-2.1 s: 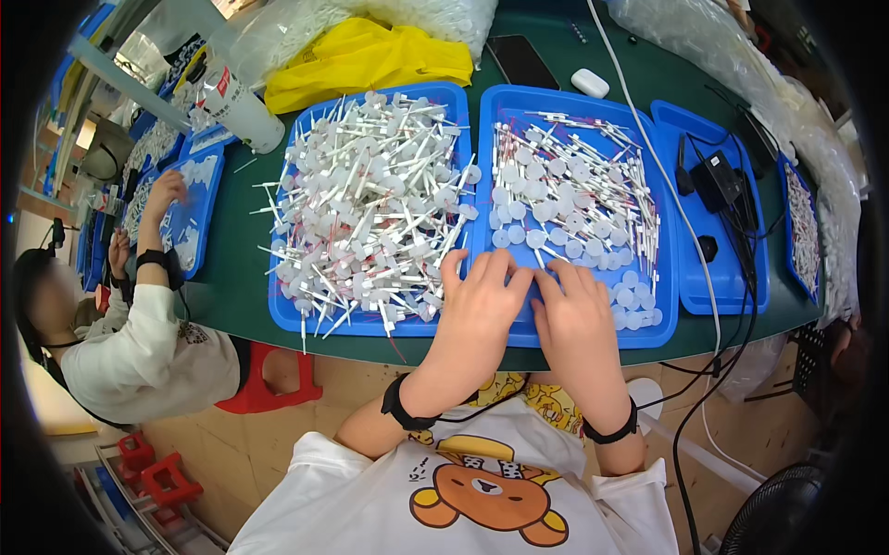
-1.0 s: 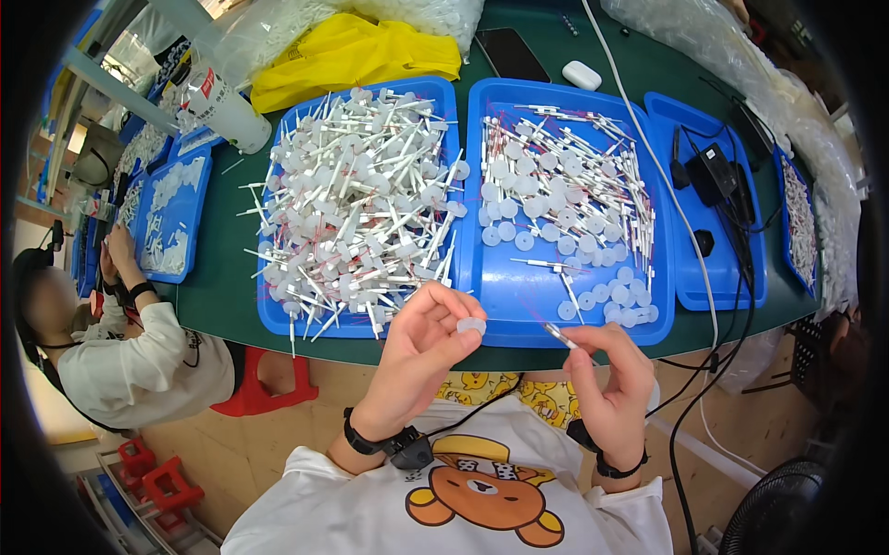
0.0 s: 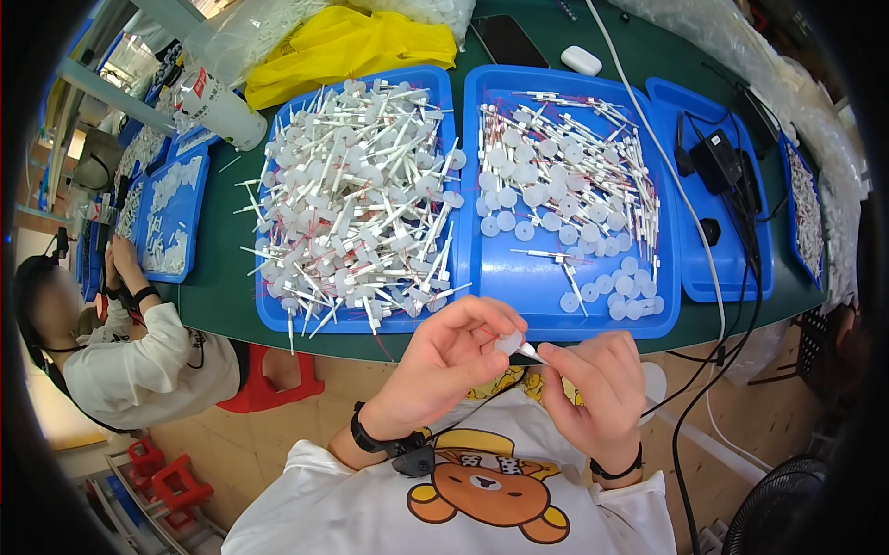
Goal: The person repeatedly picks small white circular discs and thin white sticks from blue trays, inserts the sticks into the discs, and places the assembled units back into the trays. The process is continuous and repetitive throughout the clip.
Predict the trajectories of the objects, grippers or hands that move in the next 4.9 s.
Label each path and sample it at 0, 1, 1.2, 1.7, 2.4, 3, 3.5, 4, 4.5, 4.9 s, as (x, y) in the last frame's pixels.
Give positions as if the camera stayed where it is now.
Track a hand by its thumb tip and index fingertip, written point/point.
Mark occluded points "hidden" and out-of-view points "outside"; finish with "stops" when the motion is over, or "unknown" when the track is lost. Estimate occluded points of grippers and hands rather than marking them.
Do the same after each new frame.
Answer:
small white plastic disc: (508, 343) (505, 394) (509, 383) (513, 381) (509, 395) (515, 388) hidden hidden hidden hidden
thin white stick with red wire: (535, 355) (530, 382) (537, 384) (536, 388) (529, 396) (527, 391) hidden hidden hidden hidden
small white plastic disc: (569, 302) (569, 302) (569, 302) (569, 302) (569, 302) (569, 302) (569, 302) (569, 302) (548, 297) (529, 292)
left hand: (499, 368)/(506, 321) (521, 407)/(517, 394) (520, 401)/(528, 373) (518, 406)/(520, 354) (514, 415)/(519, 375) (512, 409)/(519, 371) (303, 187)/(261, 158) (498, 296)/(504, 276) (569, 308)/(569, 283) (528, 313)/(531, 279)
right hand: (545, 365)/(545, 346) (529, 393)/(524, 382) (534, 388)/(534, 379) (528, 404)/(535, 381) (537, 412)/(540, 391) (528, 403)/(509, 397) (550, 366)/(543, 346) (595, 307)/(599, 292) (578, 277)/(584, 273) (574, 283)/(584, 275)

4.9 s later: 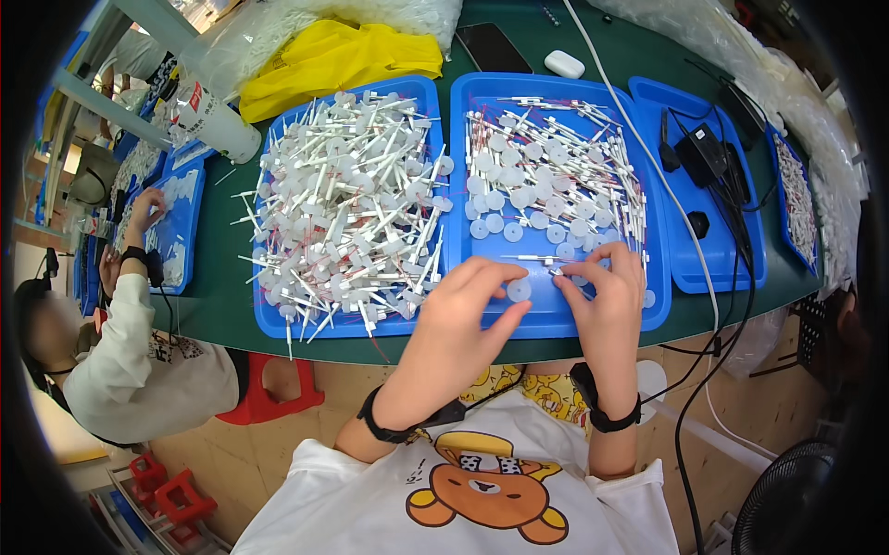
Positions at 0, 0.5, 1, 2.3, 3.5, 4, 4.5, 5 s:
small white plastic disc: (518, 290) (480, 295) (490, 317) (500, 328) (499, 408) (457, 386) hidden hidden
thin white stick with red wire: (557, 275) (590, 272) (538, 349) (524, 335) (508, 410) (474, 384) hidden hidden
left hand: (519, 311)/(520, 278) (476, 316)/(481, 271) (479, 332)/(494, 289) (492, 353)/(502, 306) (487, 419)/(501, 391) (447, 395)/(447, 360) (271, 275)/(265, 247) (355, 307)/(363, 279)
right hand: (565, 281)/(574, 273) (583, 286)/(587, 270) (539, 361)/(526, 327) (544, 361)/(533, 331) (508, 399)/(503, 425) (489, 375)/(464, 384) (521, 369)/(503, 367) (539, 318)/(533, 301)

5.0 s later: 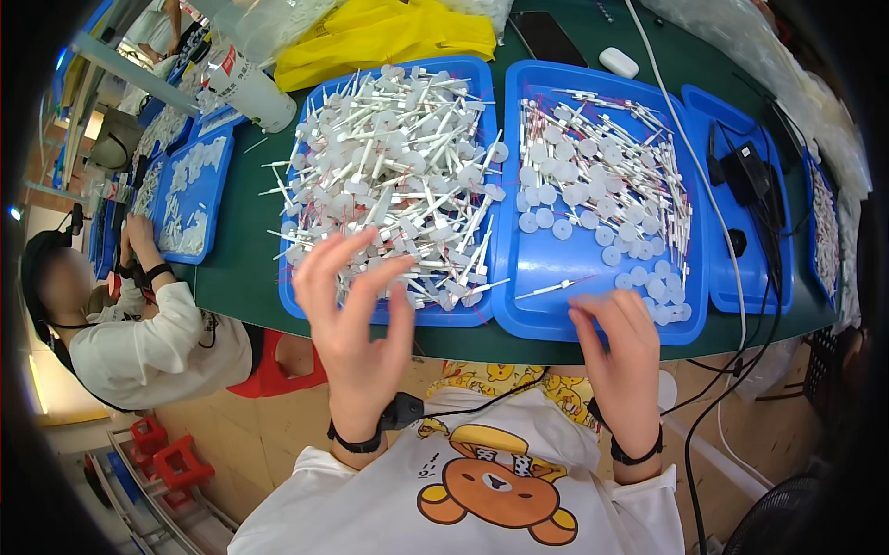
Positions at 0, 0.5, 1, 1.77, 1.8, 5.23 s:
small white plastic disc: hidden hidden (557, 257) (578, 331) (580, 331) hidden
thin white stick with red wire: (550, 289) (591, 296) (660, 323) (645, 358) (641, 360) hidden
left hand: (393, 293)/(407, 264) (541, 260)/(557, 226) (551, 278)/(558, 253) (576, 356)/(584, 311) (578, 357)/(585, 312) (572, 331)/(587, 306)
right hand: (581, 321)/(577, 303) (618, 307)/(617, 295) (634, 322)/(646, 307) (599, 351)/(621, 339) (596, 350)/(616, 339) (599, 309)/(609, 271)

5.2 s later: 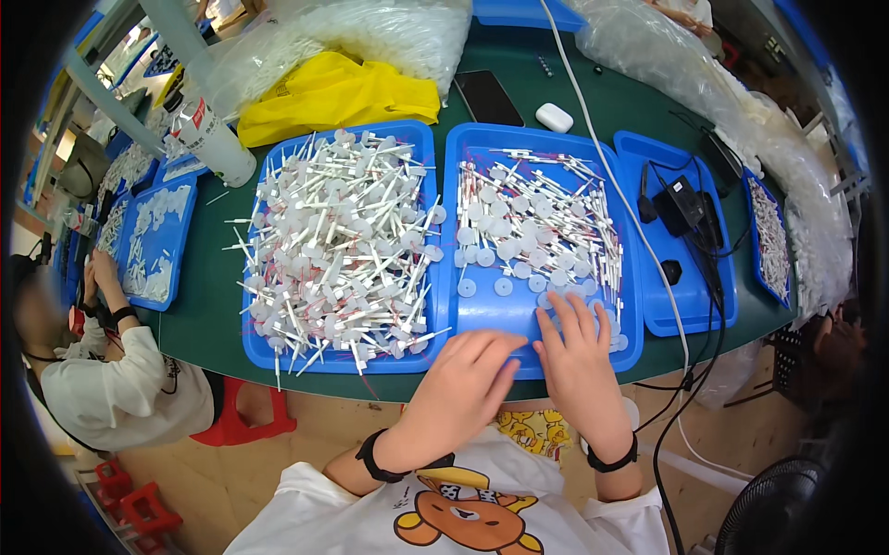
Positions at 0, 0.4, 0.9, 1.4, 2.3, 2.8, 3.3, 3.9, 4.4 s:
small white plastic disc: hidden (517, 328) hidden hidden (526, 200) (524, 196) (522, 199) (523, 213) (540, 223)
thin white stick with red wire: hidden hidden hidden (600, 259) (580, 193) (575, 198) (562, 218) (562, 208) (561, 219)
left hand: (511, 370)/(523, 346) (520, 339)/(527, 304) (519, 336)/(528, 316) (557, 261)/(574, 233) (512, 199)/(527, 181) (511, 200)/(522, 178) (511, 201)/(521, 182) (515, 217)/(529, 193) (529, 236)/(539, 201)
right hand: (538, 348)/(545, 313) (534, 377)/(529, 334) (586, 290)/(591, 267) (605, 267)/(607, 253) (588, 205)/(577, 189) (585, 212)/(578, 191) (577, 229)/(568, 208) (578, 221)/(575, 198) (571, 230)/(571, 216)

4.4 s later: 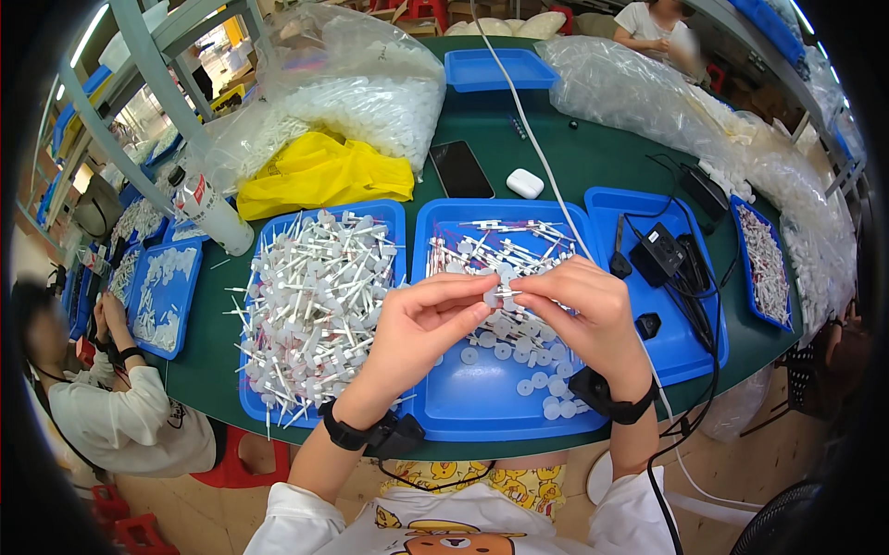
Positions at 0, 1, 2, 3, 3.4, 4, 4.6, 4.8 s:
thin white stick with red wire: hidden hidden hidden (514, 277) (488, 292) (482, 296) (479, 290) (474, 296)
left hand: (482, 310)/(492, 276) (322, 281)/(306, 237) (474, 385)/(496, 355) (458, 298)/(464, 273) (452, 295)/(462, 269) (448, 291)/(458, 265) (444, 293)/(458, 277) (441, 288)/(455, 276)
right hand: (521, 302)/(520, 289) (535, 279)/(523, 268) (540, 268)/(542, 264) (523, 285)/(512, 261) (511, 318)/(484, 286) (513, 317)/(484, 292) (520, 312)/(493, 287) (515, 322)/(486, 296)

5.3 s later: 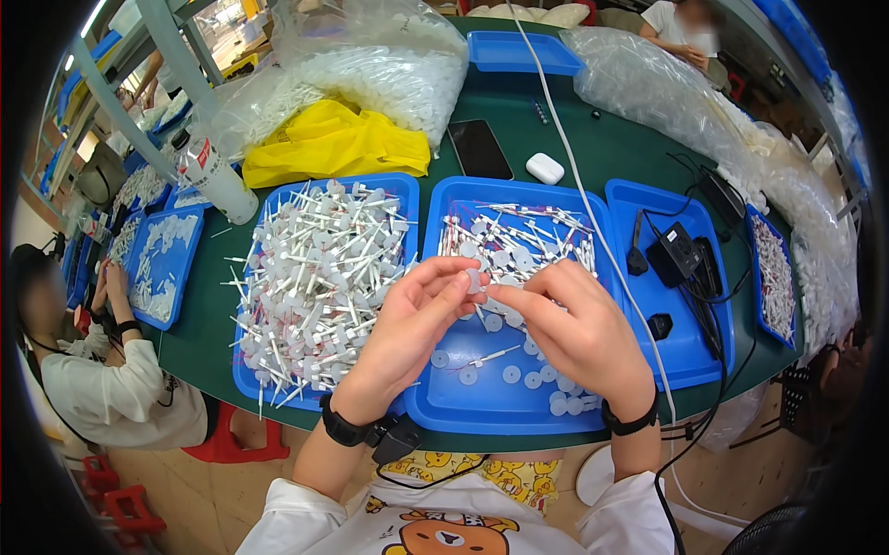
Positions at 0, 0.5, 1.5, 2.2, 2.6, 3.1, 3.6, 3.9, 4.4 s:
small white plastic disc: (472, 280) (470, 281) (494, 306) (517, 351) hidden hidden hidden (358, 190) hidden
thin white stick with red wire: hidden hidden (509, 305) (529, 349) hidden hidden hidden hidden hidden
left hand: (463, 276)/(476, 264) (455, 272)/(478, 266) (493, 324)/(496, 286) (510, 368)/(517, 340) (509, 425)/(529, 375) (439, 479)/(447, 450) (431, 467)/(441, 441) (412, 472)/(420, 451) (319, 435)/(318, 424)
right hand: (529, 321)/(499, 292) (534, 320)/(504, 291) (519, 320)/(522, 302) (531, 365)/(525, 357) (538, 333)/(538, 311) (533, 352)/(536, 340) (458, 291)/(469, 288) (362, 192)/(375, 193) (418, 199)/(431, 199)

